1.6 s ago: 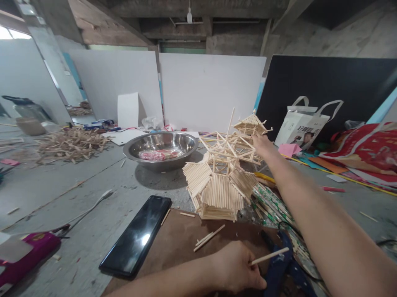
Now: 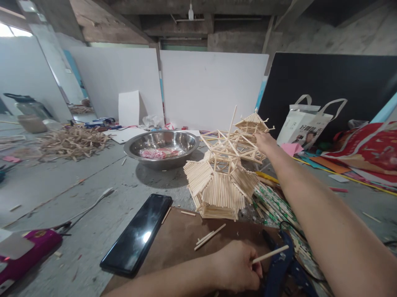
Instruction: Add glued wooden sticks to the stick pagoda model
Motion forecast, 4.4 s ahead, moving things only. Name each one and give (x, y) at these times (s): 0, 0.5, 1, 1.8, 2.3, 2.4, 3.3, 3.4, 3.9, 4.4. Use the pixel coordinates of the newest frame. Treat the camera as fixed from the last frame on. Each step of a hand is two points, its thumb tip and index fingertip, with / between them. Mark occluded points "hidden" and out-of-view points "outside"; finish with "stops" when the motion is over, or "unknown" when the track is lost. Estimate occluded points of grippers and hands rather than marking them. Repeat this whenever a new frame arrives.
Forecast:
short wooden stick: (270, 254) (270, 253) (269, 253) (269, 253) (270, 251) (275, 255) (276, 245) (271, 234) (263, 213) (262, 210)
blue cutting pliers: (284, 258) (284, 258) (284, 258) (284, 258) (284, 258) (284, 258) (295, 228) (293, 223) (289, 217) (287, 223)
left hand: (256, 288)/(259, 284) (255, 285)/(261, 283) (257, 283)/(257, 286) (255, 280)/(253, 288) (266, 275)/(263, 282) (274, 286)/(259, 281) (268, 270)/(260, 266) (267, 259)/(259, 258) (259, 226)/(264, 233) (257, 223)/(261, 232)
right hand: (258, 139)/(252, 136) (260, 140)/(254, 137) (258, 141)/(252, 138) (249, 152)/(246, 148) (295, 207)/(295, 211) unknown

